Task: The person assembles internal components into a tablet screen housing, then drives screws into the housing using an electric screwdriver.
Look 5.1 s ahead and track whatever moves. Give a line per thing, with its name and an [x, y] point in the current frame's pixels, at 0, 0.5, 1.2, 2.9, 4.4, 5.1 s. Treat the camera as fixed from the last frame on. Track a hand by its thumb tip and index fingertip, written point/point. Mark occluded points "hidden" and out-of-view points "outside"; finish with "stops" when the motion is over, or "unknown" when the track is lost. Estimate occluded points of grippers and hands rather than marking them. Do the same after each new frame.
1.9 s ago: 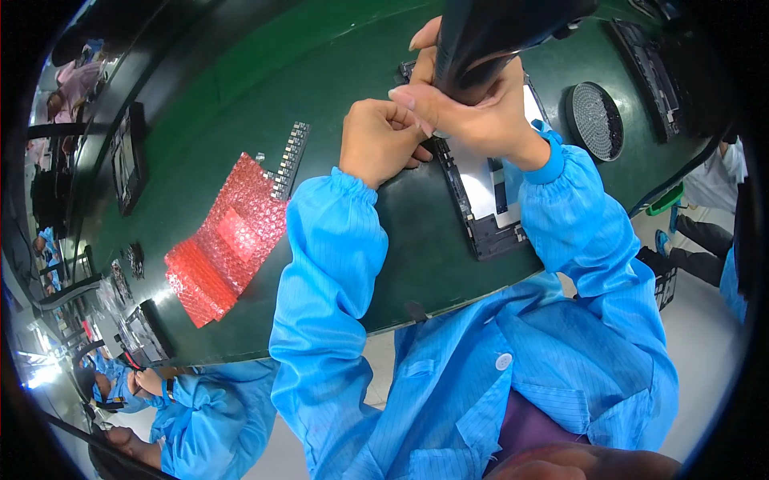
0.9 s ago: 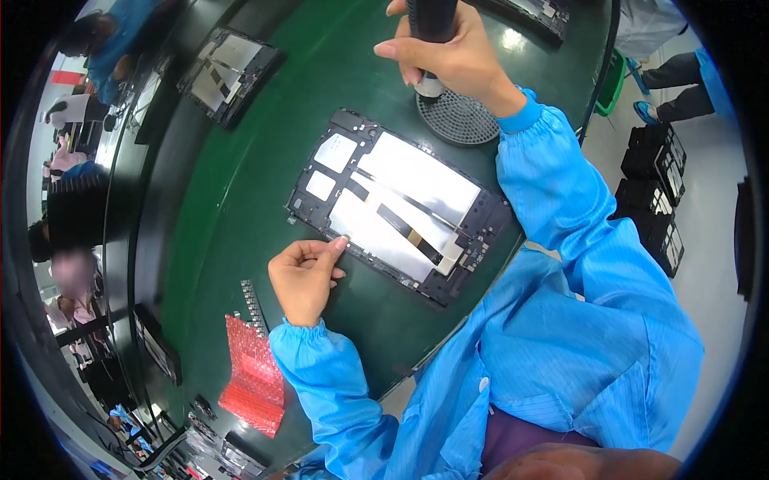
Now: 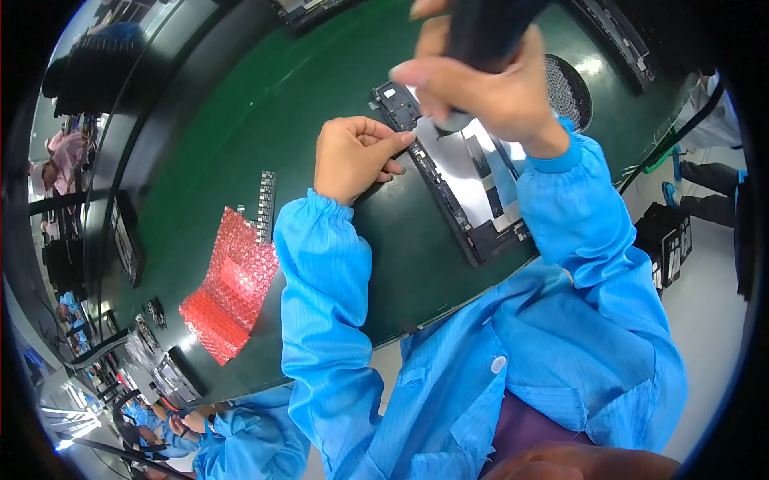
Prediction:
black electric screwdriver: [483, 42] [420, 59] [414, 70] [619, 27] stops
black tablet housing with silver panels: [466, 168] [466, 168] [466, 168] [281, 29] [230, 61] [230, 61]
short strip of metal brackets: hidden [364, 171] [364, 171] [364, 171] [374, 182] [323, 226]
left hand: [408, 135]/[398, 143] [408, 139]/[405, 144] [377, 139]/[374, 143] [244, 82]/[235, 47] [343, 208]/[332, 189] [294, 222]/[296, 207]
right hand: [419, 93]/[442, 20] [360, 104]/[366, 52] [361, 121]/[356, 74] [559, 34]/outside [570, 7]/outside [588, 17]/outside

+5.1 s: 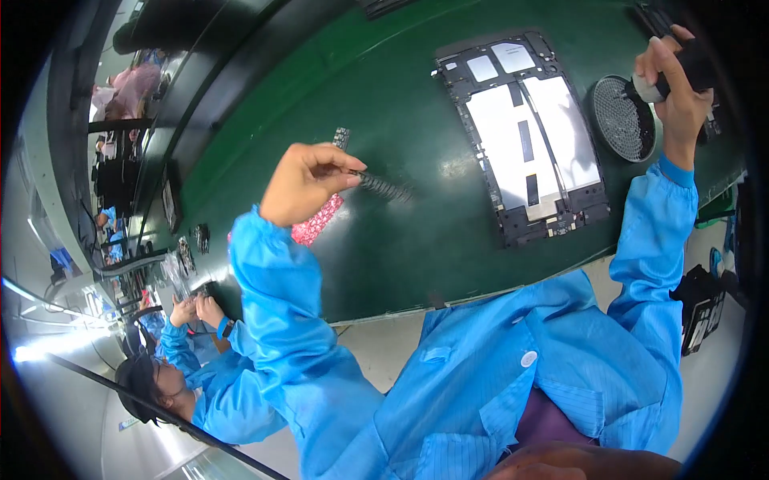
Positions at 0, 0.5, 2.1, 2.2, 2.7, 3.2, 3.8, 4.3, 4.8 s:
black electric screwdriver: [685, 68] [687, 73] [536, 37] [509, 41] [480, 47] [468, 48] [576, 15] [652, 50] [639, 43]
short strip of metal brackets: [382, 186] [415, 176] stops
left hand: [356, 177]/[361, 164] [392, 174]/[388, 153] [473, 118]/[470, 117] [470, 118]/[467, 121] [465, 115]/[458, 115] [462, 118]/[459, 118] [464, 120]/[448, 114] [448, 93]/[423, 66] [453, 112]/[428, 71]
right hand: [658, 48]/[663, 20] [658, 50]/[660, 23] [516, 92]/[562, 9] [488, 107]/[524, 28] [420, 79]/[417, 28] [414, 85]/[426, 37] [490, 51]/[506, 4] [612, 38]/[625, 26] [592, 42]/[607, 27]

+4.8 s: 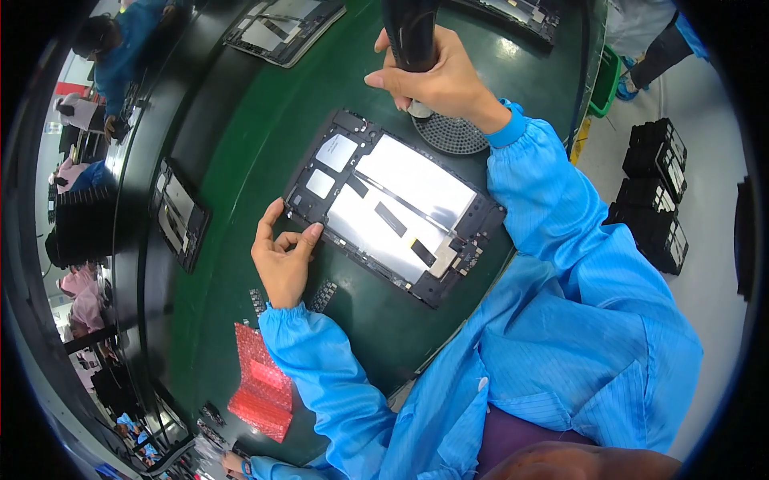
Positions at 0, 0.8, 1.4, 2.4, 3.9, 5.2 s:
black electric screwdriver: [412, 38] [452, 38] [435, 35] [377, 70] [296, 116] [466, 51]
black tablet housing with silver panels: [392, 206] [392, 206] [392, 206] [393, 198] [349, 224] [175, 239]
black tablet housing with silver panels: [284, 29] [284, 29] [284, 29] [284, 29] [284, 29] [242, 115]
left hand: [319, 226]/[284, 202] [423, 145]/[413, 142] [301, 229]/[292, 224] [466, 287]/[448, 251] [443, 276]/[420, 252] [269, 154]/[249, 142]
right hand: [372, 85]/[378, 54] [410, 105]/[420, 35] [396, 66]/[399, 35] [320, 123]/[313, 51] [267, 180]/[234, 131] [397, 130]/[395, 76]

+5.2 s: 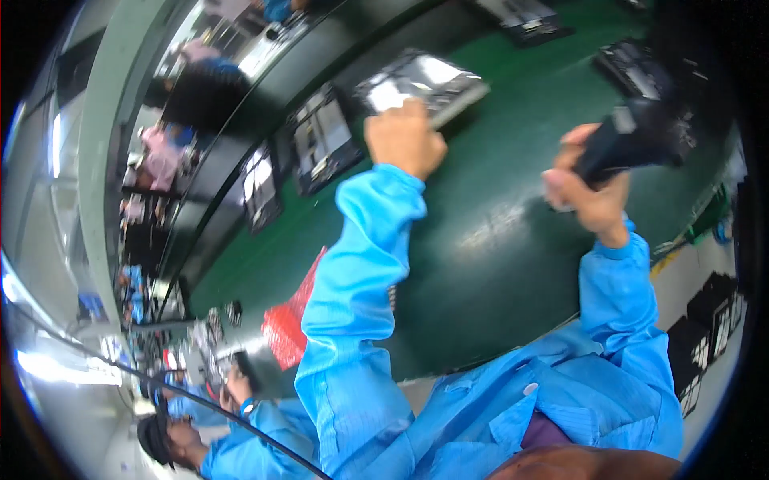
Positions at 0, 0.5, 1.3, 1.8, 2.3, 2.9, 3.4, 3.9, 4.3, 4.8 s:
black electric screwdriver: [619, 144] [644, 142] [624, 122] [621, 117] [612, 114] [598, 115] [613, 142] [494, 175] [434, 177] [433, 178]
black tablet housing with silver panels: [421, 89] [499, 220] [496, 227] [496, 227] [505, 220] [494, 236] stops
short strip of metal brackets: [392, 295] [392, 295] [421, 278] [425, 271] stops
left hand: [426, 132]/[414, 113] [521, 316]/[513, 282] [403, 293]/[396, 286] [411, 290]/[404, 289] [529, 306]/[533, 304] [509, 301]/[506, 295] [436, 231]/[439, 230] [445, 225]/[440, 225] stops
right hand: [547, 174]/[564, 134] [623, 142]/[612, 79] [585, 147]/[588, 98] [580, 122]/[593, 102] [571, 126]/[581, 103] [556, 135]/[569, 113] [569, 146]/[589, 99] [436, 211]/[448, 155] [394, 214]/[393, 179] [395, 214]/[395, 179]

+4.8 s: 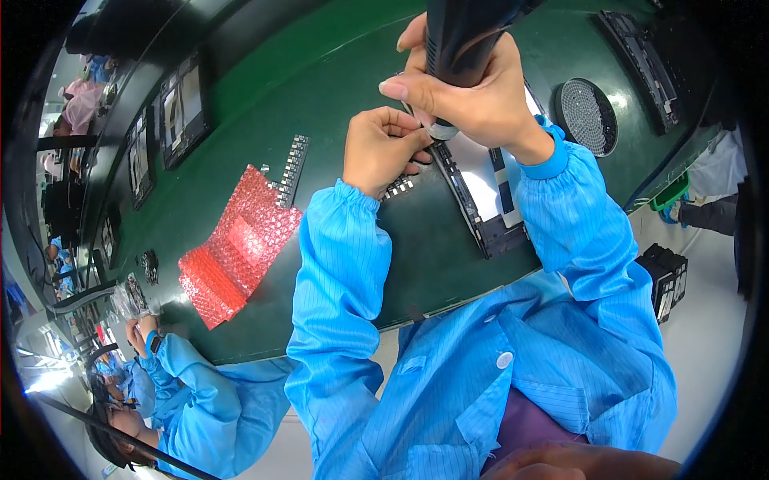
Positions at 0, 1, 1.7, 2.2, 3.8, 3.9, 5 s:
black electric screwdriver: [460, 50] [633, 48] [621, 57] [627, 57] [476, 40] [475, 36] [599, 91]
short strip of metal brackets: [399, 187] [379, 197] [374, 187] [374, 179] stops
left hand: [427, 135]/[420, 131] [361, 215]/[345, 204] [352, 199]/[341, 196] [428, 218]/[423, 204] [462, 223]/[472, 205] [479, 237]/[488, 215] [303, 47]/[308, 27]
right hand: [393, 91]/[401, 45] [561, 52]/[574, 21] [579, 50]/[591, 39] [583, 49]/[595, 36] [399, 89]/[412, 55] [396, 85]/[411, 52] [512, 132]/[533, 86]

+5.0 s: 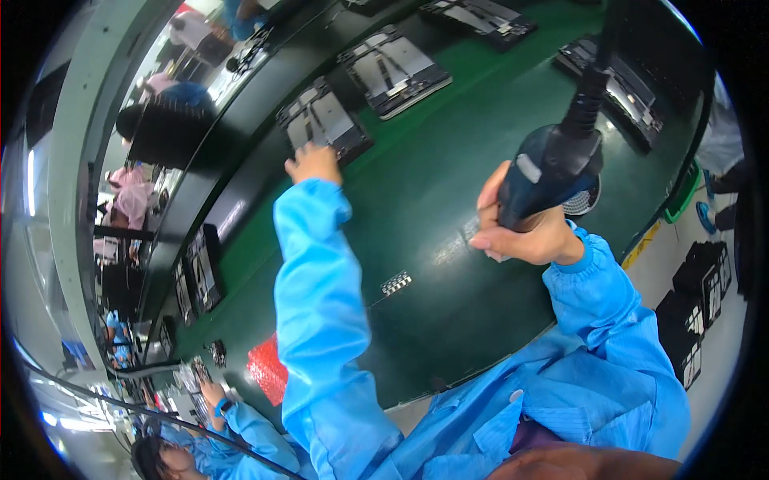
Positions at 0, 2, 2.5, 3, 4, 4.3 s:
black electric screwdriver: [543, 174] [599, 87] [574, 119] [458, 163] [423, 170] [426, 176]
black tablet housing with silver panels: [322, 122] [487, 228] stops
left hand: [329, 170]/[328, 150] [443, 261]/[438, 251] [435, 246]/[432, 243] [436, 225]/[431, 222] [434, 225]/[425, 222] [388, 239]/[385, 231]
right hand: [476, 239]/[485, 197] [564, 100]/[571, 83] [549, 137]/[558, 96] [422, 198]/[427, 155] [388, 212]/[387, 182] [385, 224]/[388, 197]

